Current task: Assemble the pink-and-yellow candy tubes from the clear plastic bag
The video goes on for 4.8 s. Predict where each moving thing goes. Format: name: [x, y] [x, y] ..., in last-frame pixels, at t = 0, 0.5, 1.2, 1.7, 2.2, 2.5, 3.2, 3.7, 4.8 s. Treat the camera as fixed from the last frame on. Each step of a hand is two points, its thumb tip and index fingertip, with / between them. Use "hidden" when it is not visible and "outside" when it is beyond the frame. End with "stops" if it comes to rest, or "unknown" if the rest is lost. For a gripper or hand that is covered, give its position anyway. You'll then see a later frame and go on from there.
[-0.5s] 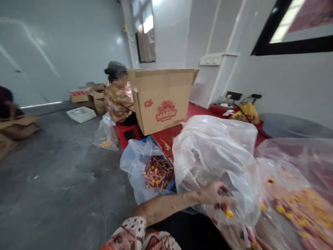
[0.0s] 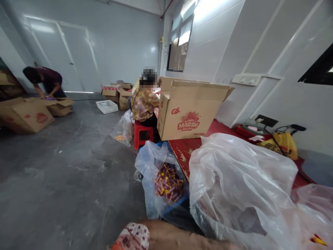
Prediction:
pink-and-yellow candy tube: outside outside outside outside outside [227, 233] hidden hidden hidden

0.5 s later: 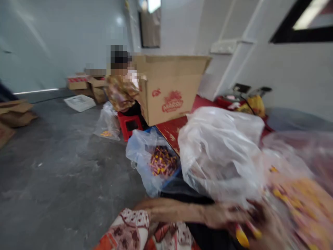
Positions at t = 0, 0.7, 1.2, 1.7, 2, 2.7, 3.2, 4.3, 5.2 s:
pink-and-yellow candy tube: [240, 235] [233, 219] [229, 211] [220, 195] [214, 185] hidden hidden hidden hidden
pink-and-yellow candy tube: hidden hidden hidden [294, 228] [254, 210] [255, 211] [267, 219] [253, 229] [230, 183]
left hand: [252, 219]/[246, 221] [234, 203]/[235, 201] [243, 209]/[243, 208] [250, 214]/[253, 218] [213, 186]/[214, 186] [223, 169]/[229, 168] [215, 164]/[216, 159] [264, 225]/[250, 219] [236, 210]/[233, 210]

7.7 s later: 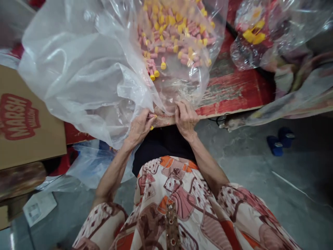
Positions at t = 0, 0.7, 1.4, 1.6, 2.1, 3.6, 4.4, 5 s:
stained cloth rag: [297, 90] [297, 90] [297, 90] [297, 90] [297, 90] [297, 90] [302, 91] [298, 102]
left hand: [153, 117]/[151, 118] [153, 123]/[152, 121] [167, 126]/[168, 120] [167, 123]/[168, 121] [166, 126]/[168, 126] [263, 1]/[255, 2] [280, 94]/[282, 92] [224, 109]/[233, 94]
right hand: [179, 105]/[175, 101] [179, 107]/[175, 103] [179, 107]/[176, 103] [179, 107]/[175, 103] [177, 108]/[175, 104] [247, 60]/[238, 54] [313, 93]/[313, 85] [262, 116]/[261, 119]

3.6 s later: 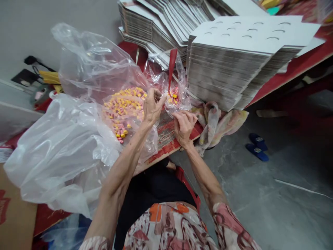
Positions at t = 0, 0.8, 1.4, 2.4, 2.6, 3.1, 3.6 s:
stained cloth rag: [216, 125] [215, 123] [216, 130] [192, 122] [200, 119] [206, 122] [209, 119]
small clear plastic tube: hidden hidden hidden hidden hidden [149, 104] [175, 77]
left hand: [166, 95]/[163, 95] [207, 126]/[210, 124] [172, 150]/[173, 138] [134, 137]/[134, 134] [133, 138]/[135, 138] [151, 106]/[149, 111] [170, 80]/[172, 79]
right hand: [175, 116]/[170, 113] [220, 124]/[219, 118] [206, 144]/[209, 145] [192, 119]/[186, 108] [184, 110]/[193, 95] [185, 108]/[181, 102] [187, 107]/[189, 99]

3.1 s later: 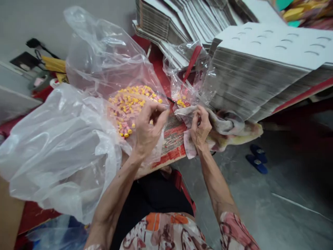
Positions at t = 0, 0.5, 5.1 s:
large clear plastic bag of candies: [122, 90] [122, 90] [112, 125]
small clear plastic tube: [164, 106] [191, 80] hidden
left hand: [168, 109]/[163, 114] [187, 82]/[187, 81] [98, 160]/[97, 154]
right hand: [196, 113]/[192, 107] [199, 113]/[200, 104] [125, 152]/[121, 148]

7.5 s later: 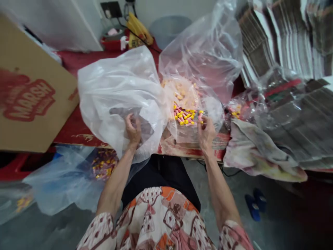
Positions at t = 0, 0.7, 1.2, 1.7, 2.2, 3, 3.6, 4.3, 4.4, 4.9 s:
pink-and-yellow candy tube: [201, 120] [195, 130] [172, 133] [180, 145] [179, 149] hidden hidden hidden hidden hidden
pink-and-yellow candy tube: hidden hidden hidden hidden hidden [192, 122] [194, 126] [175, 147] [177, 148] hidden
left hand: [136, 117]/[133, 114] [169, 124]/[171, 122] [166, 135]/[168, 132] [180, 146]/[178, 144] [181, 147]/[177, 147] [179, 148]/[179, 150] [142, 137]/[143, 133] [172, 144]/[172, 142] [174, 146]/[174, 145] [176, 145]/[174, 144]
right hand: [197, 121]/[195, 119] [192, 130]/[193, 131] [172, 133]/[174, 130] [177, 121]/[173, 122] [178, 128]/[170, 130] [193, 123]/[190, 121] [191, 125]/[192, 125] [175, 150]/[178, 145] [177, 149]/[178, 144] [199, 143]/[194, 142]

